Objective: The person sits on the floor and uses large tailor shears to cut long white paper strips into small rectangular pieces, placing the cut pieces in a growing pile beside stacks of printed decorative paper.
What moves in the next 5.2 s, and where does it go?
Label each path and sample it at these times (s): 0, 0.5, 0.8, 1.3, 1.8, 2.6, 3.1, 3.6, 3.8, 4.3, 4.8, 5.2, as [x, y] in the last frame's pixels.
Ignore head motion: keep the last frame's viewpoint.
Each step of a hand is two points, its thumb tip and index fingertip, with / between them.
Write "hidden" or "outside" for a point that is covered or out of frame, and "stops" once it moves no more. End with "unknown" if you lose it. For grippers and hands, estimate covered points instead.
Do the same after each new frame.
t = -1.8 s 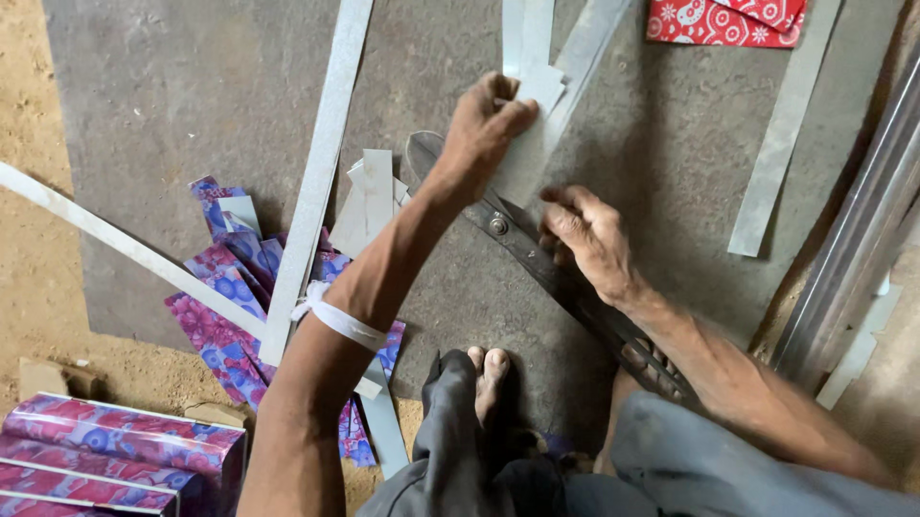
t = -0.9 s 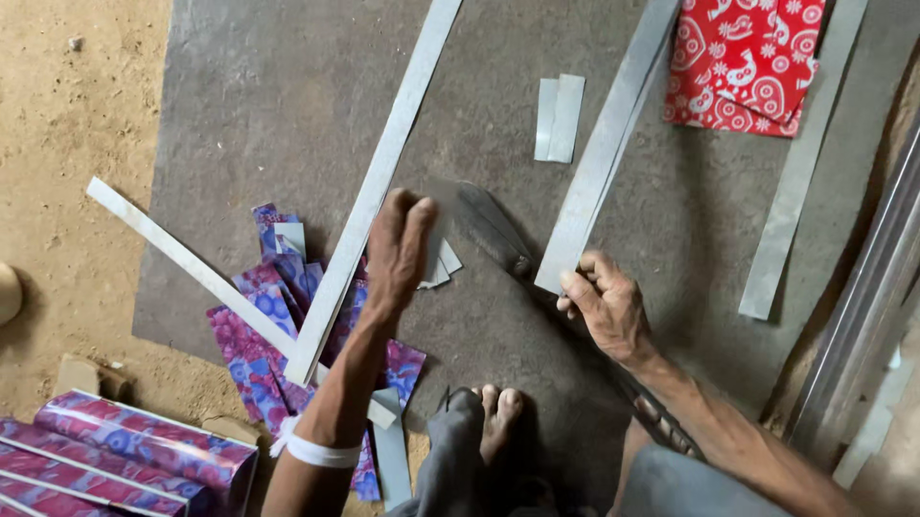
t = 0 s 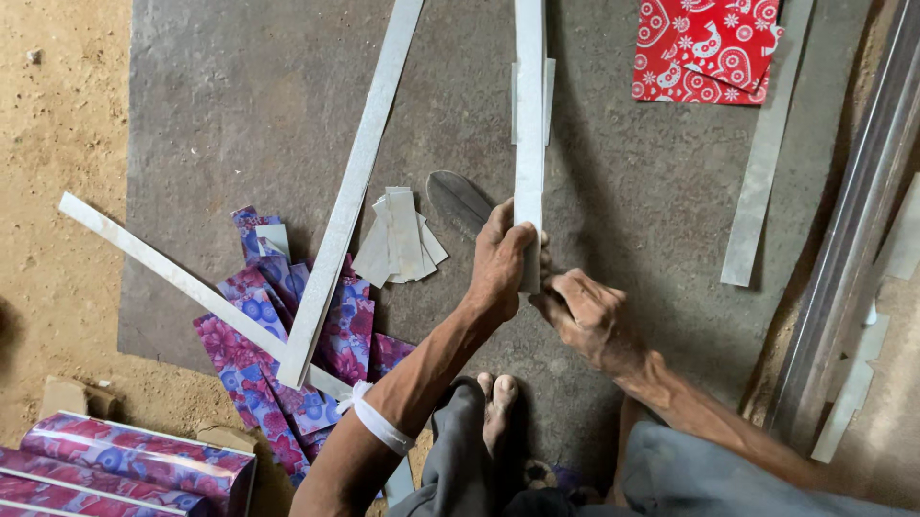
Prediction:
large metal shears: [546, 280] [551, 278] [545, 265] [512, 222] [514, 220] [513, 218] [519, 230] [538, 272] [556, 296] [557, 284] stops
bunch of white strips: [529, 136] [478, 57] [470, 66] [495, 79] [489, 84] [494, 101] [525, 89] [538, 85] [538, 85] [577, 51] [523, 99] [550, 142]
small white rectangular piece: [528, 244] [401, 137] [396, 133] [411, 146] [416, 147] [420, 161] [422, 167] [400, 192] [392, 201] [514, 105] [486, 187] [536, 230]
left hand: [524, 229]/[516, 196] [399, 145]/[406, 114] [391, 136]/[401, 104] [406, 148]/[422, 120] [407, 149]/[422, 121] [420, 158]/[433, 132] [424, 165]/[437, 140] [393, 216]/[384, 204] [385, 208]/[379, 209] [503, 121]/[494, 103] [495, 166]/[494, 157] [537, 211]/[542, 189]
right hand: [541, 306]/[555, 285] [589, 352]/[601, 331] [590, 341]/[575, 324] [547, 289]/[532, 262] [553, 289]/[536, 280] [544, 286]/[528, 278] [548, 281]/[534, 279] [573, 336]/[594, 305] [586, 355]/[610, 326] [593, 322]/[605, 298] [553, 315]/[563, 281] [531, 289]/[546, 261]

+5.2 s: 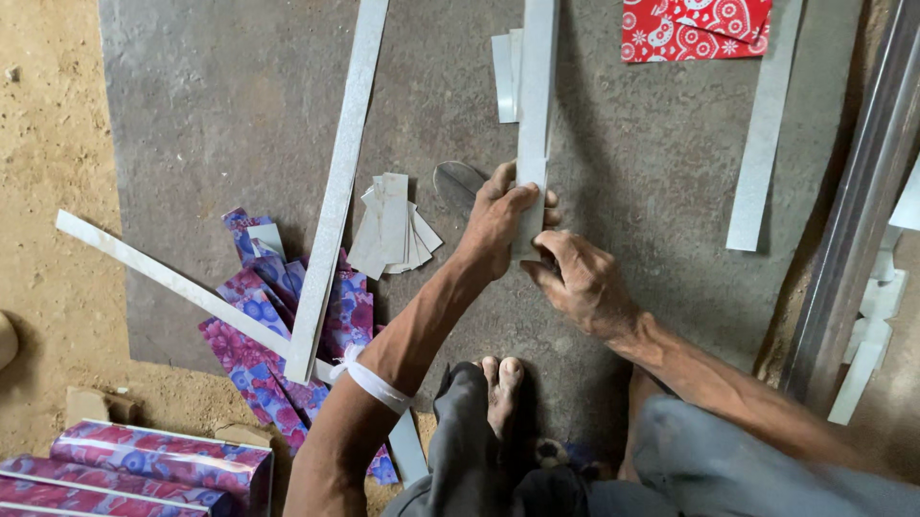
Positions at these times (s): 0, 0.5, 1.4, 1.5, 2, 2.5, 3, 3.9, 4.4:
large metal shears: [546, 261] [546, 261] [570, 266] [576, 267] [559, 255] [557, 254] [553, 253] [538, 272] [538, 272]
bunch of white strips: [536, 115] [553, 104] [484, 103] [505, 112] [509, 110] [511, 109] [523, 120] [528, 101] [545, 143]
small white rectangular piece: [529, 208] [527, 192] [421, 173] [443, 179] [445, 180] [446, 179] [453, 188] [378, 227] [354, 234]
left hand: [529, 188]/[534, 165] [519, 200]/[514, 167] [413, 182]/[428, 147] [425, 188]/[442, 154] [430, 193]/[449, 159] [431, 192]/[447, 158] [438, 200]/[457, 168] [365, 222]/[362, 213] [338, 223]/[345, 222]
right hand: [527, 270]/[540, 240] [542, 280]/[555, 253] [628, 357]/[619, 337] [622, 348]/[602, 311] [598, 327]/[581, 297] [596, 321]/[582, 314] [586, 320]/[573, 308] [585, 114]/[571, 67] [601, 153]/[606, 130]

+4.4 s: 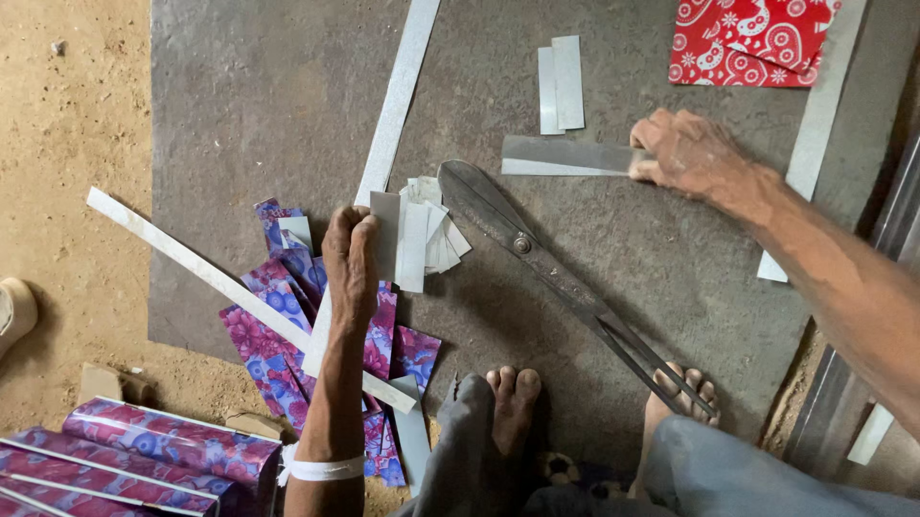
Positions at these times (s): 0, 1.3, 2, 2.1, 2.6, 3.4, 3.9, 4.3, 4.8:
large metal shears: [571, 287] [571, 287] [571, 287] [571, 287] [587, 272] [567, 246] stops
bunch of white strips: [578, 157] [512, 219] [527, 177] [495, 153] [452, 115] [486, 127] [486, 132] [491, 129] [499, 146]
small white rectangular piece: [384, 234] [522, 252] [514, 235] [471, 199] [427, 144] [455, 161] [455, 163] [459, 163] [467, 175]
left hand: [369, 222]/[375, 221] [518, 239]/[513, 208] [506, 235]/[493, 190] [465, 217]/[462, 173] [416, 157]/[433, 118] [442, 171]/[461, 135] [442, 172]/[460, 136] [446, 175]/[466, 140] [453, 182]/[474, 149]
right hand: [635, 171]/[642, 149] [553, 326]/[563, 306] [564, 329]/[586, 290] [587, 341]/[608, 287] [638, 361]/[651, 367] [611, 330]/[603, 316] [608, 330]/[592, 321] [603, 332]/[594, 326] [603, 333]/[575, 316]

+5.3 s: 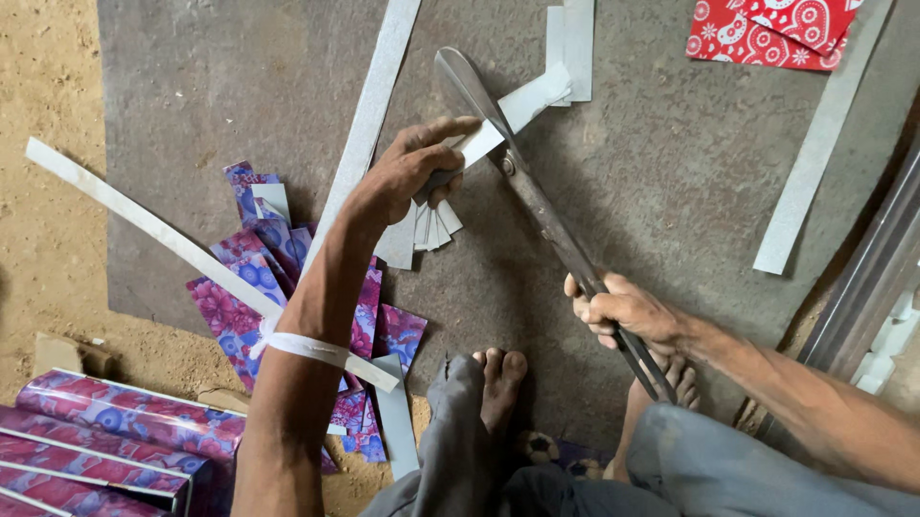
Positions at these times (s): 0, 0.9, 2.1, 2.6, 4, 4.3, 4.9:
large metal shears: [553, 230] [574, 273] [564, 264] [564, 264] [598, 271] [584, 237] [562, 205]
bunch of long white strips: [365, 122] [358, 133] [502, 123] [524, 129] [483, 61] stops
small white rectangular piece: [470, 149] [336, 210] [483, 144] [515, 148] [425, 129] [429, 120] [434, 117]
left hand: [453, 156]/[472, 118] [356, 224]/[318, 202] [497, 155]/[496, 143] [524, 161]/[522, 135] [418, 147]/[430, 103] [416, 138]/[432, 94] [418, 132]/[437, 89]
right hand: [587, 310]/[570, 294] [602, 323]/[620, 297] [534, 301]/[534, 293] [552, 305]/[570, 285] [633, 350]/[648, 352] [628, 320]/[607, 281] [596, 283]/[577, 255]

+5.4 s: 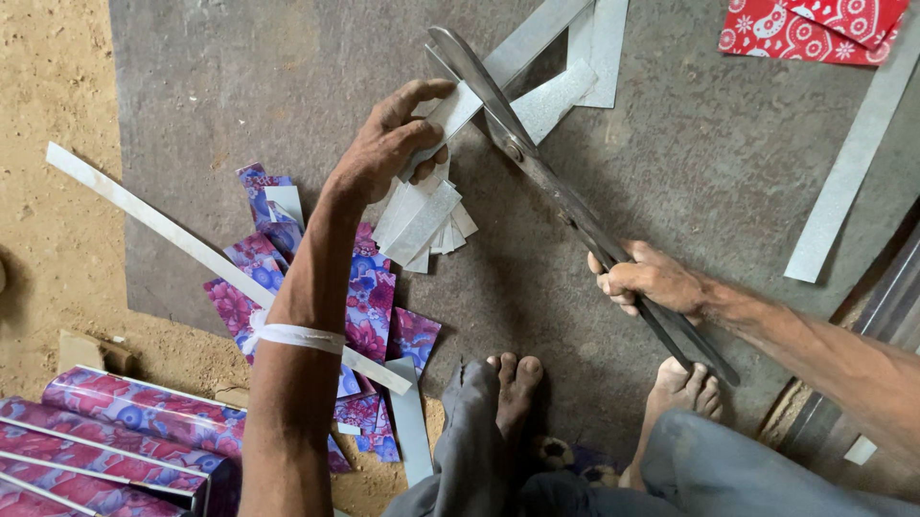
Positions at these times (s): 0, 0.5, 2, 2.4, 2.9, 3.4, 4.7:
large metal shears: [578, 213] [574, 209] [585, 287] [595, 299] stops
bunch of long white strips: [506, 60] [519, 74] [573, 42] [573, 42] [573, 42] [603, 15] [578, 117]
small white rectangular piece: [448, 119] [460, 130] [411, 195] [398, 194] [394, 215] [623, 235] [573, 201]
left hand: [433, 135]/[451, 88] [445, 144]/[462, 99] [397, 201]/[392, 188] [382, 193]/[388, 181] [389, 198]/[387, 191] [541, 74]/[524, 57] [552, 186]/[558, 193]
right hand: [608, 284]/[594, 276] [603, 281]/[577, 269] [610, 345]/[635, 311] [611, 238]/[619, 210] [549, 285]/[550, 261] [609, 260]/[606, 264] [574, 232]/[587, 204]

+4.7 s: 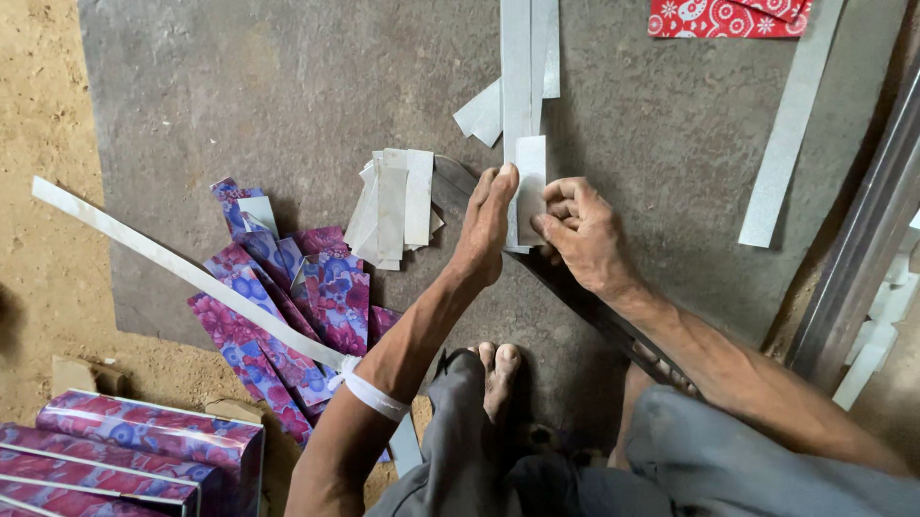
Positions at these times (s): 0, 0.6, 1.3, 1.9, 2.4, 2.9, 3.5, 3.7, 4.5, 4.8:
large metal shears: [561, 283] [561, 283] [561, 283] [561, 283] [561, 283] [561, 283] [562, 280] [567, 277] [605, 269] [600, 266]
bunch of long white strips: [517, 108] [536, 93] [458, 112] [497, 118] [492, 123] [493, 129] [494, 133] [466, 112] [445, 57] [427, 48]
small white rectangular piece: [530, 190] [536, 172] [508, 209] [511, 213] [511, 212] [497, 218] [497, 220] [470, 186] [457, 124] [430, 113]
left hand: [510, 178]/[518, 185] [539, 155]/[545, 144] [522, 225]/[541, 213] [510, 212]/[523, 199] [509, 198]/[505, 167] [489, 206]/[492, 168] [489, 204]/[481, 166] [462, 174]/[453, 133] [450, 117]/[442, 75] [429, 107]/[419, 59]
right hand: [534, 219]/[545, 192] [541, 243]/[555, 218] [536, 245]/[541, 239] [530, 263]/[531, 265] [525, 269]/[546, 263] [554, 283]/[561, 263] [579, 321]/[593, 272] [598, 334]/[595, 299] [649, 315]/[666, 281] [646, 320]/[662, 301]

